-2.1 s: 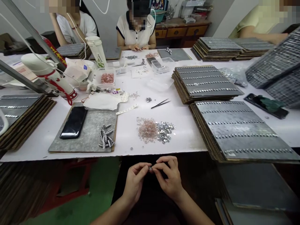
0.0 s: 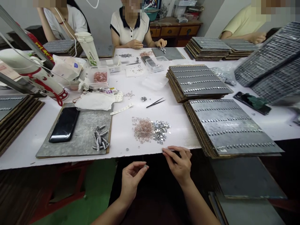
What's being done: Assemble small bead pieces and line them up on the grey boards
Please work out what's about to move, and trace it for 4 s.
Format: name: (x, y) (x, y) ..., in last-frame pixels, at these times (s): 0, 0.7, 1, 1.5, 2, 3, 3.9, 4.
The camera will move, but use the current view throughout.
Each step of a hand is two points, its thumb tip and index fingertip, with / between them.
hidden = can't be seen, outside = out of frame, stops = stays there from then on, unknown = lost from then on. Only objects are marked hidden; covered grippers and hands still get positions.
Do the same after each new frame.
right hand: (166, 152)/(163, 149) (146, 168)/(148, 171) (146, 167)/(149, 170) (147, 166)/(148, 166) (150, 168)/(150, 170) (152, 168)/(154, 171) (149, 168)/(149, 169) (148, 169)/(148, 169)

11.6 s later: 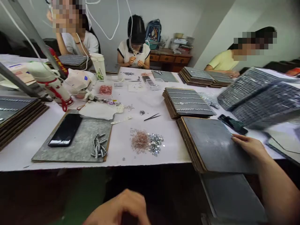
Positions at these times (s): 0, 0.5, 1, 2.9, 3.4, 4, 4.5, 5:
empty grey board: (219, 145) (209, 141) stops
small silver bead piece: hidden hidden (140, 163) hidden hidden (146, 176) stops
left hand: outside/(147, 219) (131, 166)/(134, 162) (130, 166)/(135, 164) (96, 159)/(95, 158) (93, 162)/(98, 160) (143, 178)/(141, 179) (142, 176)/(144, 176) (143, 175)/(144, 175)
right hand: (233, 132)/(232, 136) (165, 162)/(160, 160) (145, 168)/(141, 164) unknown

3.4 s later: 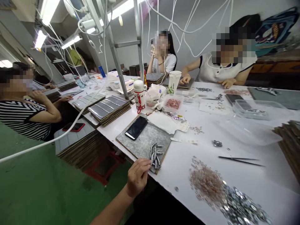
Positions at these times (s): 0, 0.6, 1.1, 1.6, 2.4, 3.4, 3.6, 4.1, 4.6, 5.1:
left hand: (147, 168)/(153, 169) outside outside outside outside outside outside outside outside outside

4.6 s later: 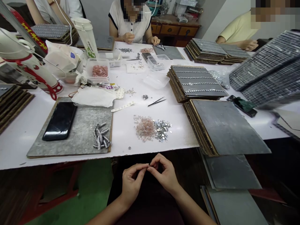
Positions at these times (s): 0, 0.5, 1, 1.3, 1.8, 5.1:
small silver bead piece: (149, 165) (148, 163) (146, 163) (146, 165) (196, 106) (195, 102)
left hand: (145, 168)/(149, 166) (143, 169)/(147, 164) (142, 168)/(147, 161) (148, 168)/(149, 160) (138, 156)/(143, 152) unknown
right hand: (148, 166)/(151, 166) (149, 164)/(148, 163) (148, 163)/(148, 164) (149, 165)/(147, 168) (193, 105)/(197, 109) unknown

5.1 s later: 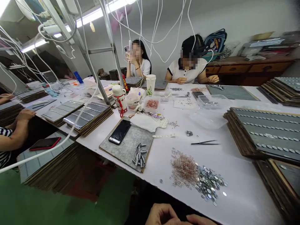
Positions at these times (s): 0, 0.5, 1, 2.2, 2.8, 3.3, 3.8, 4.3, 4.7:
small silver bead piece: hidden hidden (173, 214) (174, 214) (180, 219) (185, 224) (186, 224) (183, 220) (182, 218)

